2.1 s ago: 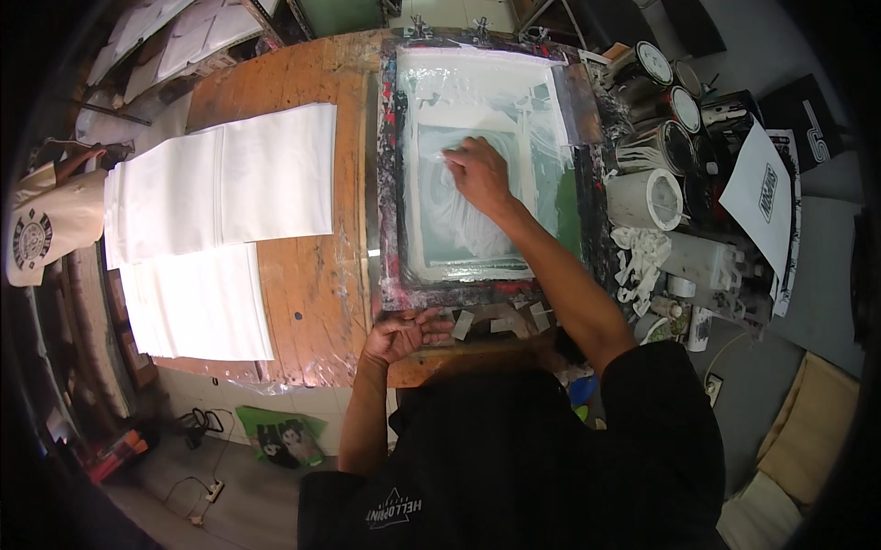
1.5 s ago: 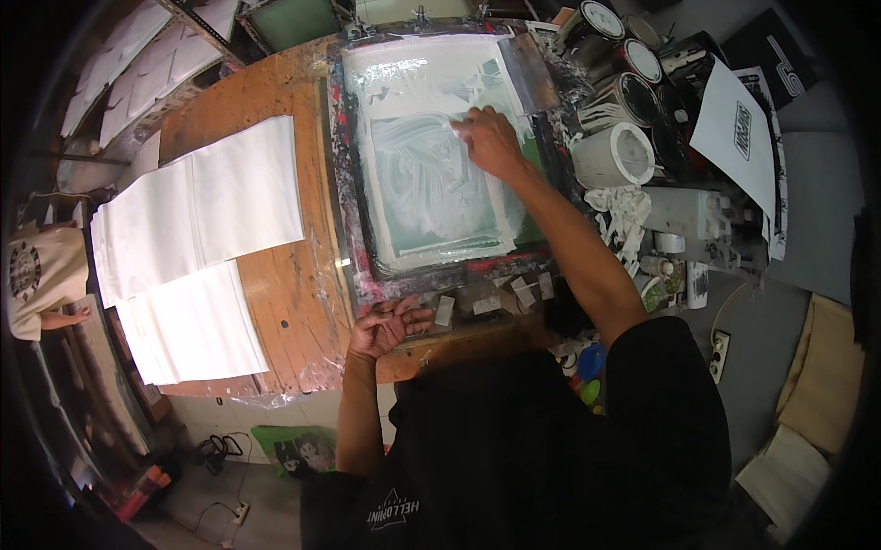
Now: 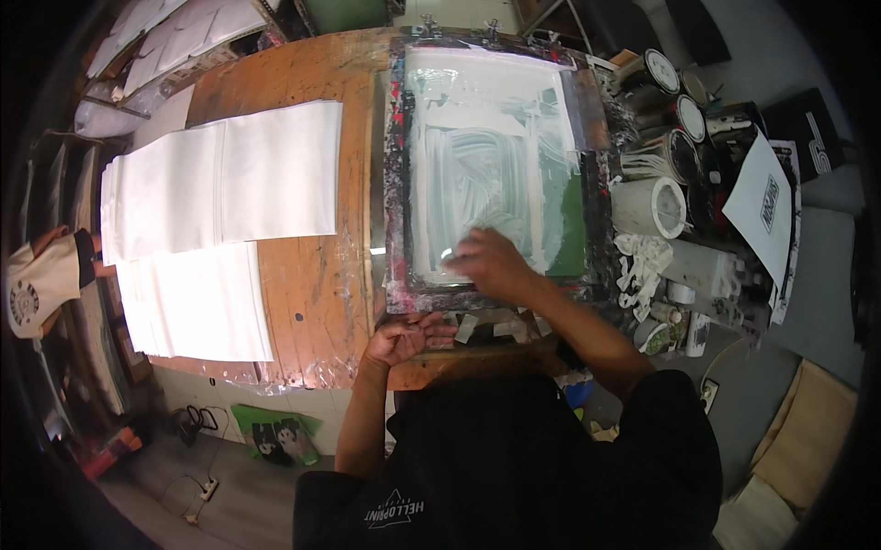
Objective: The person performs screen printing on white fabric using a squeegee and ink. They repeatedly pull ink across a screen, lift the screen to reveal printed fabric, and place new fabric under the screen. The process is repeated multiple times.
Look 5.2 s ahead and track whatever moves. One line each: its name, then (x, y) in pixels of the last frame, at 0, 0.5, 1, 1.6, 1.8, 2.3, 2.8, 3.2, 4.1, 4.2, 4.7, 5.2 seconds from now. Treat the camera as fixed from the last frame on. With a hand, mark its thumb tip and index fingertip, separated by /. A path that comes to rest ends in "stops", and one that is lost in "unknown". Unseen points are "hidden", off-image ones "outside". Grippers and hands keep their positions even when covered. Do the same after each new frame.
small white wiping wad: (449, 258) (430, 138) (505, 245) (490, 209) (472, 155) (496, 220) (500, 224) (500, 199) (444, 233) (458, 232) (688, 117) hidden
left hand: (412, 328)/(428, 316) (407, 329)/(429, 315) (406, 324)/(428, 307) (408, 326)/(432, 306) (406, 329)/(430, 311) (404, 328)/(422, 314) (406, 325)/(428, 307) (408, 329)/(429, 314) (397, 322)/(421, 303) (396, 319)/(419, 301) (397, 320)/(416, 301) (391, 312)/(409, 292)
right hand: (469, 257)/(452, 254) (446, 145)/(433, 137) (522, 243)/(507, 232) (496, 220)/(479, 207) (478, 169)/(464, 154) (511, 226)/(494, 219) (508, 229)/(491, 223) (508, 212)/(494, 203) (457, 246)/(454, 241) (464, 243)/(462, 242) (694, 123)/(698, 112) (626, 273)/(636, 260)

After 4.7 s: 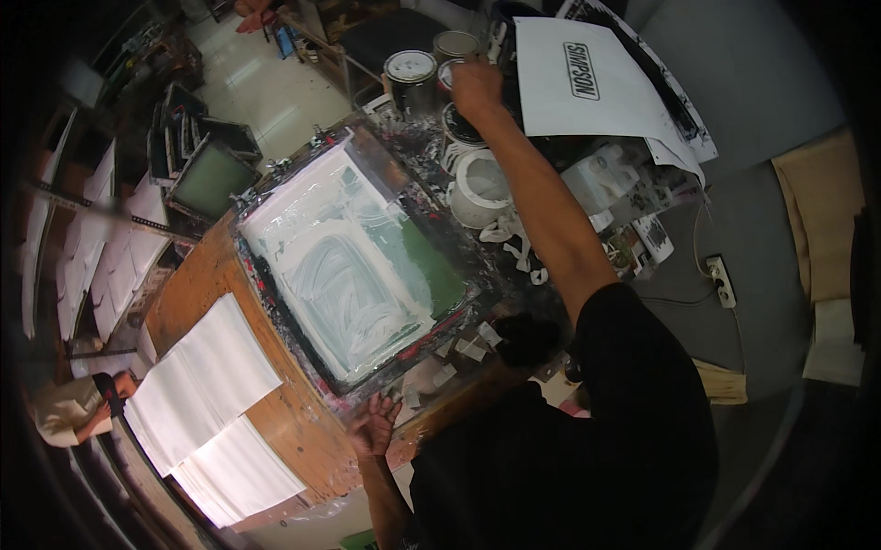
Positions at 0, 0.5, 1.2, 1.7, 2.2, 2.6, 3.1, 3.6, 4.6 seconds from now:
translucent plastic jug: (595, 183) (595, 183) (568, 184) (417, 194) (363, 107) (356, 103) (361, 160) (599, 190) (563, 190)
left hand: (363, 419)/(368, 397) (356, 415)/(362, 393) (358, 416)/(364, 391) (374, 414)/(377, 387) (384, 410)/(390, 396) (385, 410)/(390, 395) (382, 410)/(384, 392) (363, 416)/(367, 393) (372, 421)/(380, 405)
right hand: (458, 80)/(453, 67) (530, 245)/(529, 227) (551, 201)/(596, 188) (422, 229)/(431, 162) (345, 160)/(318, 145) (341, 151)/(317, 141) (331, 172)/(335, 122) (594, 206)/(634, 188) (379, 165)/(388, 135)

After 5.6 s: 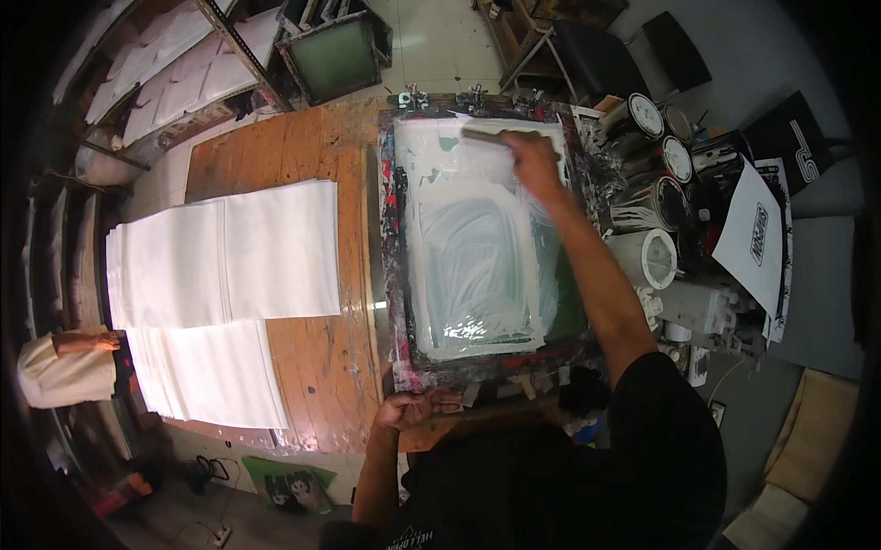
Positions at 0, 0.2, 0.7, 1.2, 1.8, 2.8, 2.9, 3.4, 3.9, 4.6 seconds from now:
wooden squeegee: (507, 142) (463, 130) (452, 130) (514, 147) (467, 126) (524, 160) (493, 153) (510, 185) (476, 139) (502, 145)
left hand: (417, 398)/(450, 388) (415, 397)/(448, 388) (408, 397)/(444, 388) (403, 397)/(439, 389) (415, 395)/(444, 390) (417, 394)/(441, 384) (417, 395)/(442, 384) (418, 394)/(448, 382) (419, 393)/(448, 385) (395, 392)/(415, 389)
right hand: (515, 154)/(498, 137) (474, 144)/(454, 126) (463, 144)/(443, 129) (521, 161)/(510, 143) (473, 144)/(457, 126) (524, 173)/(525, 169) (497, 169)/(497, 162) (513, 197)/(500, 176) (483, 144)/(467, 125) (587, 141)/(587, 111)

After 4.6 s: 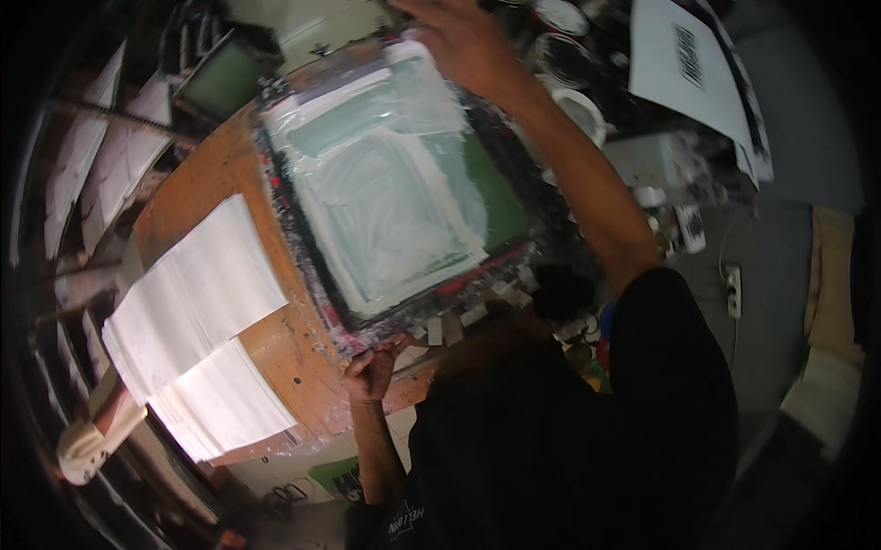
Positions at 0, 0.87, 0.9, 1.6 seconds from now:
screen printing frame: (392, 186) (408, 185) (409, 183) (416, 181)
wooden squeegee: (356, 87) (378, 74) stops
left hand: (363, 355)/(380, 345) (331, 360)/(353, 336) stops
right hand: (421, 39)/(402, 14) (625, 181)/(621, 185) (626, 180)/(624, 185) (622, 190)/(620, 186)

